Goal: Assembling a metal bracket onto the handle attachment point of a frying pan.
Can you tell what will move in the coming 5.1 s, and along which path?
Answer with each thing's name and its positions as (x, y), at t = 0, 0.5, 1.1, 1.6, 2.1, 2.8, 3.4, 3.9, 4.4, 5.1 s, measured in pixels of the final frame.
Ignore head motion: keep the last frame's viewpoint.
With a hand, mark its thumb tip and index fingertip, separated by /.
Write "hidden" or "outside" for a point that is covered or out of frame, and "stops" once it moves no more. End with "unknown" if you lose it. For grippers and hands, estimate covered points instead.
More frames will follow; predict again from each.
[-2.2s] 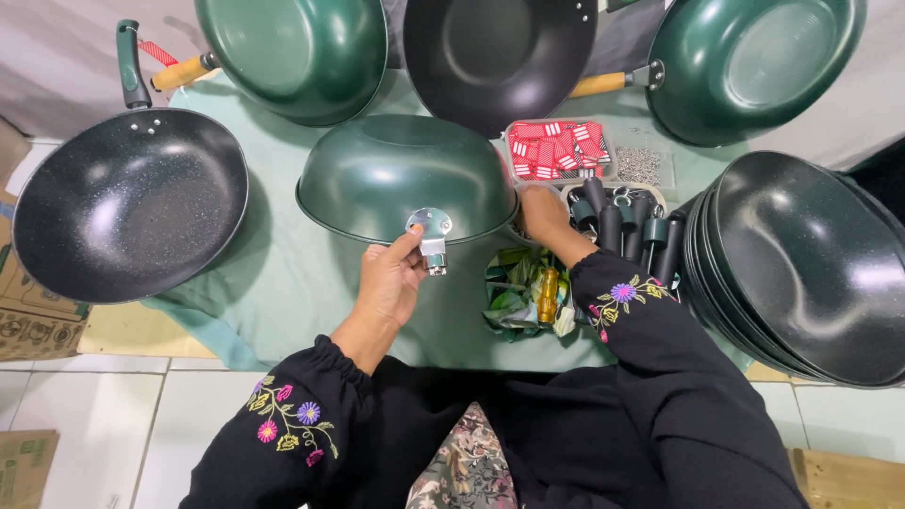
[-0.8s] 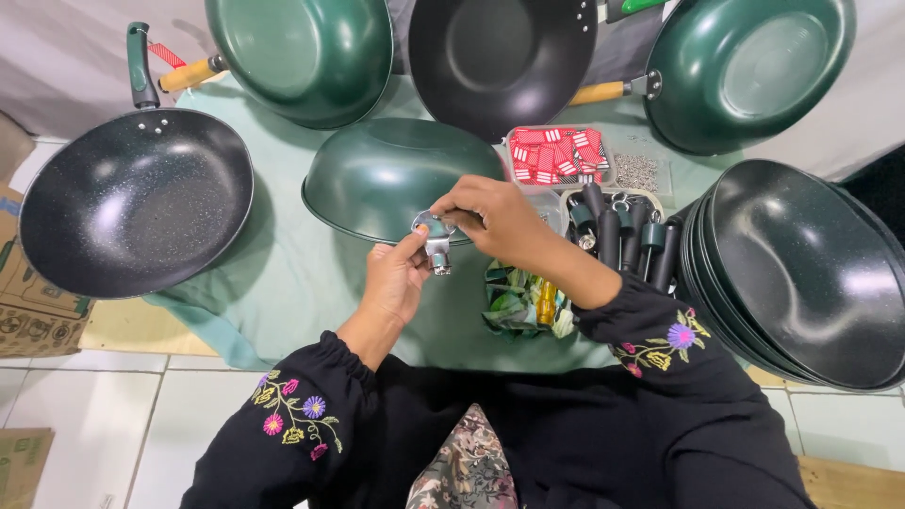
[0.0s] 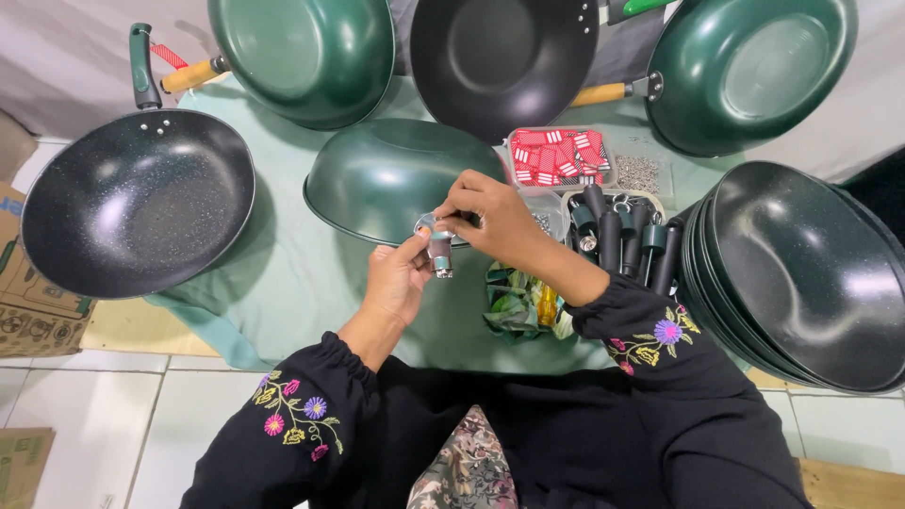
right hand: (437, 221)/(441, 215) (458, 192)/(457, 184) (446, 211)/(443, 218) (456, 187)/(462, 187) (445, 207)/(440, 211) (440, 204)/(448, 202) (445, 208)/(439, 217) (436, 212)/(446, 215) (460, 184)/(456, 185) (446, 208)/(442, 217)

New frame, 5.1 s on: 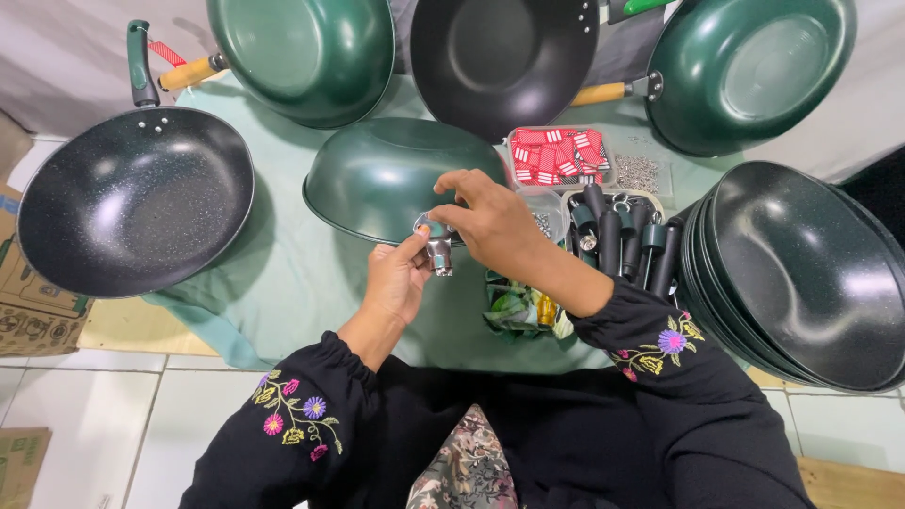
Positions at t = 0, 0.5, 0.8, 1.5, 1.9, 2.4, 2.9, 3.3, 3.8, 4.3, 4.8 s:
right hand: (446, 208)/(442, 217) (439, 212)/(446, 214) (446, 195)/(452, 193) (439, 212)/(441, 218) (435, 215)/(450, 215) (454, 191)/(451, 188) (442, 211)/(441, 219) (439, 209)/(442, 212) (437, 213)/(448, 213) (439, 209)/(437, 213) (434, 213)/(440, 211)

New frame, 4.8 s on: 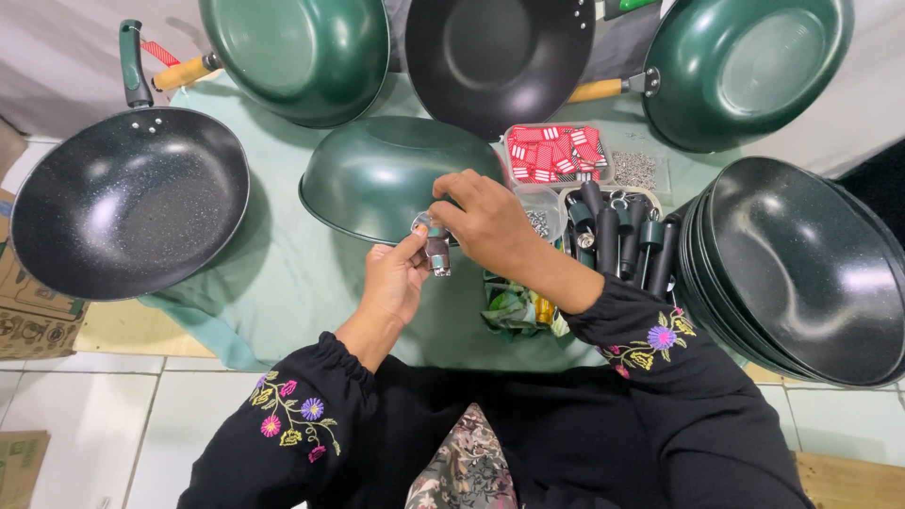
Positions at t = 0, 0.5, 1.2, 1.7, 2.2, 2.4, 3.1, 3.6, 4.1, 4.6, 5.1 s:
right hand: (431, 213)/(436, 211) (442, 200)/(446, 200) (432, 212)/(440, 213) (512, 137)/(510, 133) (530, 206)/(526, 205) (527, 206)/(526, 207) (532, 198)/(532, 201) (507, 270)/(499, 272) (433, 253)/(423, 247) (414, 237)/(414, 245) (411, 246)/(408, 248)

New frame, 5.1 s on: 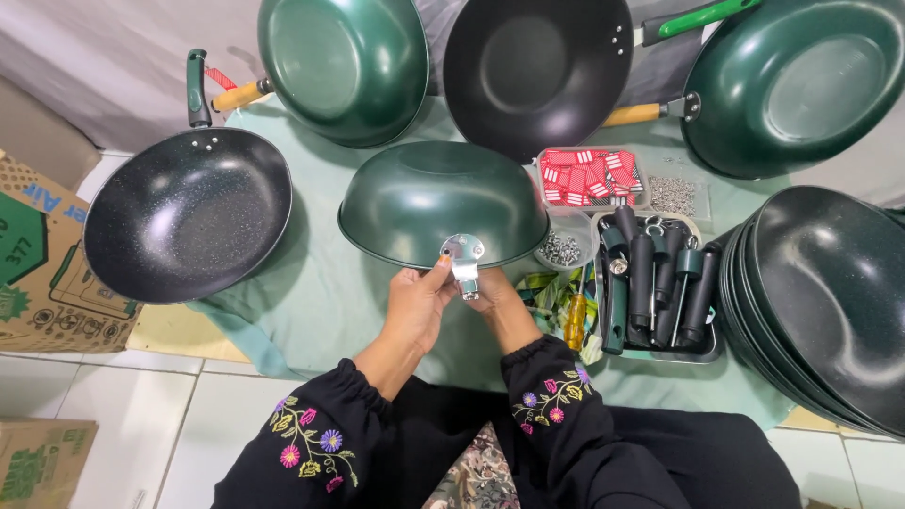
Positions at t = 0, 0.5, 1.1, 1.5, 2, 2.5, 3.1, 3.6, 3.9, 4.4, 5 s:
small silver nut: hidden hidden hidden hidden hidden hidden hidden (560, 216) (533, 181) (452, 247) (449, 250)
right hand: (440, 266)/(436, 267) (452, 258)/(447, 252) (465, 258)/(454, 247) (450, 271)/(443, 265) (514, 319)/(518, 314) (558, 236)/(550, 230) (551, 234)/(552, 232) (558, 224)/(559, 219) (534, 189)/(534, 175) (457, 251)/(461, 246) (455, 256)/(456, 247)

